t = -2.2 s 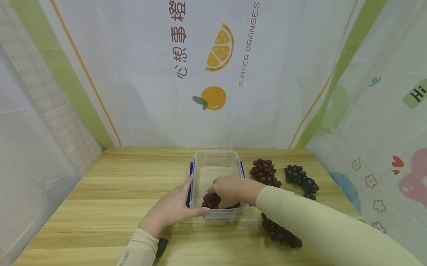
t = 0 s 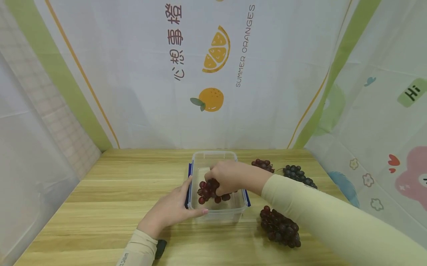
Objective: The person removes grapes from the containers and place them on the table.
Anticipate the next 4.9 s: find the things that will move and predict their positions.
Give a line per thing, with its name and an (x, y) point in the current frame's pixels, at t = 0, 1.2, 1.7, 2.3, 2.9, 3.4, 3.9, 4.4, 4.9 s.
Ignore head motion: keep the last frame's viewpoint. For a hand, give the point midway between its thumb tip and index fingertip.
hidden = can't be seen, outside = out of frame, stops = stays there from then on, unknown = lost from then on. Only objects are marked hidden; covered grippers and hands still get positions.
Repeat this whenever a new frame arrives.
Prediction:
bunch of red grapes: (213, 191) (215, 179) (219, 175) (224, 175) (235, 176) (245, 174) (254, 174) (266, 177) (278, 178)
right hand: (211, 190) (213, 179) (218, 174) (223, 174) (234, 173) (244, 170) (254, 172) (265, 173) (276, 173)

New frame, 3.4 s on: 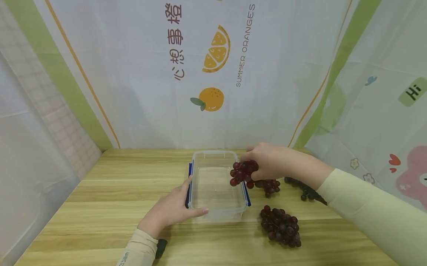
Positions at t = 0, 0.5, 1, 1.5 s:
bunch of red grapes: (246, 174) (255, 174) (267, 176) (278, 178)
right hand: (245, 170) (255, 172) (265, 173) (277, 172)

